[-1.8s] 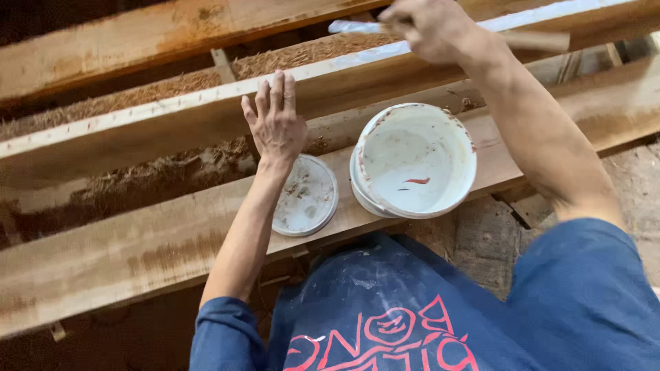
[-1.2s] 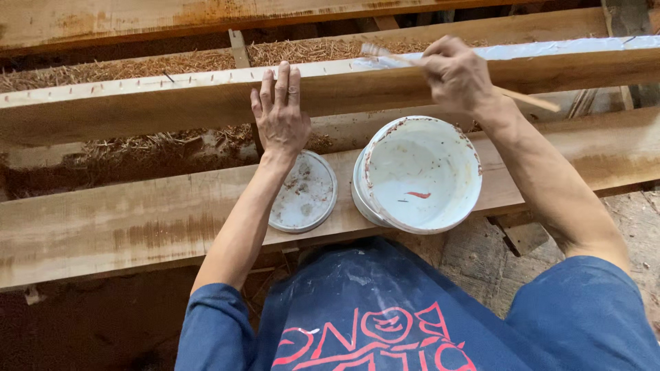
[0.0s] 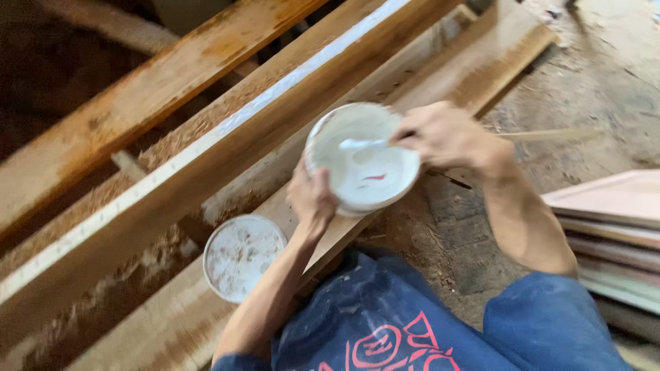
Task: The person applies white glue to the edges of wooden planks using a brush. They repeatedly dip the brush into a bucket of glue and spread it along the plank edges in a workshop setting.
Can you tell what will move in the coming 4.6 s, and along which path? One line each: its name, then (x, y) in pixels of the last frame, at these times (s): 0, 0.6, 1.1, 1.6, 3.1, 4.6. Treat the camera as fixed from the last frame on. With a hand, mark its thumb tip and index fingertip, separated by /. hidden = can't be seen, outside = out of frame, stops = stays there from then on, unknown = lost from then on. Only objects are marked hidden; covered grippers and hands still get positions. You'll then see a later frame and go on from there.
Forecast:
long wooden-handled glue brush: (464, 139) (355, 137) (236, 149) (223, 162) (255, 152) (169, 176)
white nested glue bucket: (361, 160) (395, 124) stops
left hand: (320, 166)/(310, 144) (255, 181)/(245, 166) (102, 220)/(80, 204) (114, 216)/(83, 199) (119, 217)/(91, 195) (30, 240)/(19, 236)
right hand: (401, 144)/(395, 141) (353, 142)/(350, 135) (230, 149)/(226, 144) (217, 163)/(211, 157) (226, 134)/(216, 134) (156, 171)/(149, 159)

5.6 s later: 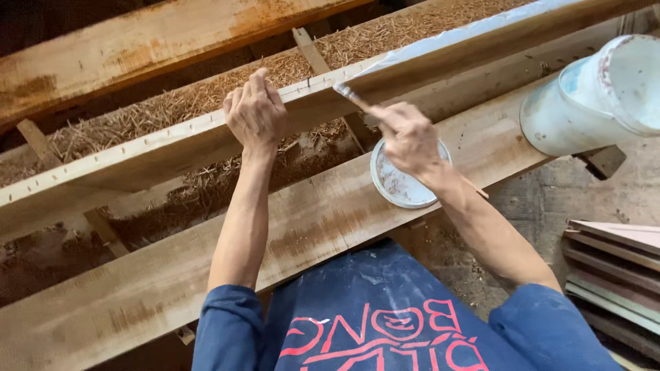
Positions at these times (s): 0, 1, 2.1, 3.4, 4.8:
long wooden-handled glue brush: (407, 139) (485, 118) (446, 119) (384, 153) (435, 146)
left hand: (264, 78)/(262, 67) (262, 78)/(262, 70) (268, 91)/(269, 83) (264, 91)/(263, 82) (275, 90)/(275, 81)
right hand: (391, 110)/(377, 100) (456, 80)/(446, 70) (408, 97)/(401, 92) (356, 116)/(336, 97) (427, 105)/(425, 88)

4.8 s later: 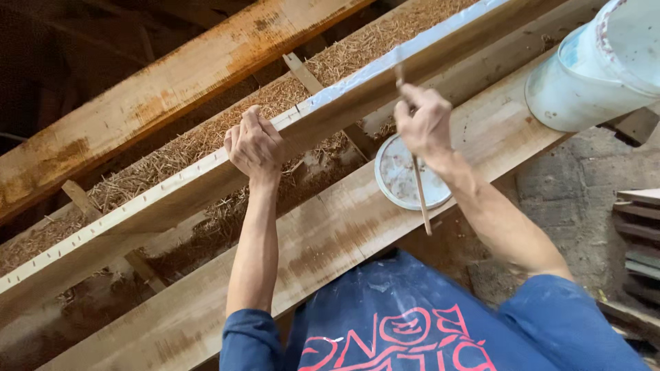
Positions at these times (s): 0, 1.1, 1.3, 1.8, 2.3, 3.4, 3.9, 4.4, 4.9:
long wooden-handled glue brush: (412, 144) (357, 186) (358, 178) (357, 195) (401, 174) (451, 22) (408, 62) (425, 121) (532, 96)
left hand: (256, 115)/(256, 107) (257, 117)/(255, 110) (258, 120)/(255, 111) (260, 119)/(256, 113) (264, 118)/(261, 113) (275, 114)/(273, 105) (273, 112)/(270, 104) (271, 112)/(270, 105) (279, 111)/(278, 105)
right hand: (396, 106)/(393, 91) (327, 152)/(322, 138) (330, 149)/(326, 137) (324, 155)/(322, 140) (375, 137)/(371, 122) (441, 18)/(432, 20) (361, 68)/(354, 70) (397, 109)/(386, 93) (502, 65)/(500, 57)

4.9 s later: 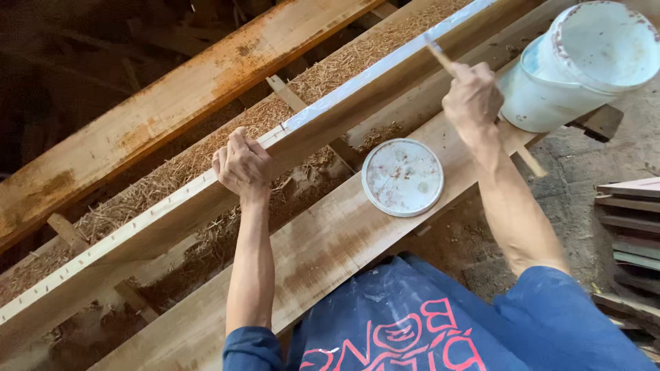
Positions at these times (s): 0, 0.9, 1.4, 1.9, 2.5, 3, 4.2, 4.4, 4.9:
long wooden-handled glue brush: (483, 103) outside outside (549, 90) (343, 180) (338, 159) (321, 170) (307, 202) (329, 157)
left hand: (243, 136)/(243, 129) (400, 135)/(403, 117) (506, 127)/(503, 110) (420, 129)/(419, 118) (177, 179)/(176, 176) stops
right hand: (451, 76)/(449, 68) (638, 49)/(617, 47) outside/(652, 4) (518, 96)/(507, 87) (319, 164)/(312, 155) (311, 146)/(305, 137) (293, 159)/(284, 152) (280, 177)/(269, 169) (312, 150)/(306, 140)

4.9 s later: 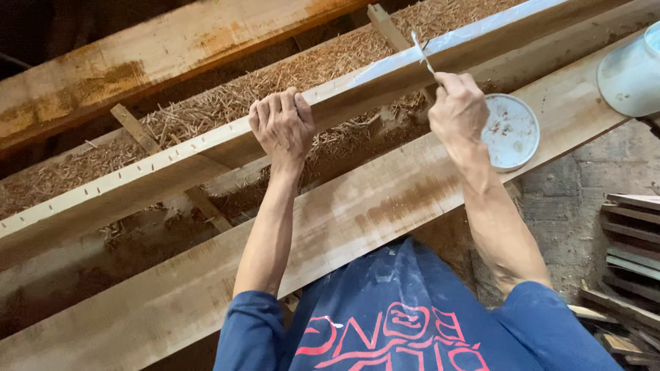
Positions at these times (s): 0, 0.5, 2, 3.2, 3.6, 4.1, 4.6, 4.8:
long wooden-handled glue brush: (454, 103) (432, 146) (443, 117) (419, 112) (482, 38) (467, 48) (417, 108) (463, 121)
right hand: (436, 93)/(433, 81) (409, 113)/(400, 100) (413, 89)/(407, 80) (415, 89)/(399, 88) (473, 35)/(463, 44) (435, 48)/(422, 48) (387, 98)/(375, 93) (428, 100)/(420, 90)

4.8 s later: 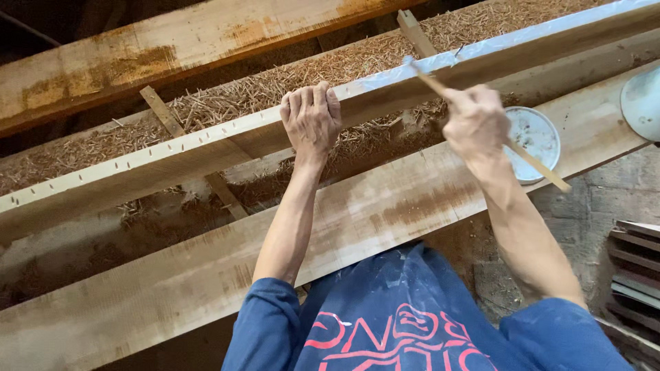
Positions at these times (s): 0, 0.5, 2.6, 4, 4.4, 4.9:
long wooden-handled glue brush: (487, 124) (444, 126) outside (465, 89) (507, 91) (422, 108)
left hand: (329, 91)/(323, 85) (330, 93)/(324, 86) (586, 119)/(588, 104) (305, 114)/(291, 99) (293, 125)/(281, 101) (301, 144)/(286, 92)
right hand: (452, 100)/(444, 91) (416, 102)/(408, 92) outside (439, 87)/(433, 82) (480, 72)/(473, 70) (419, 105)/(413, 97)

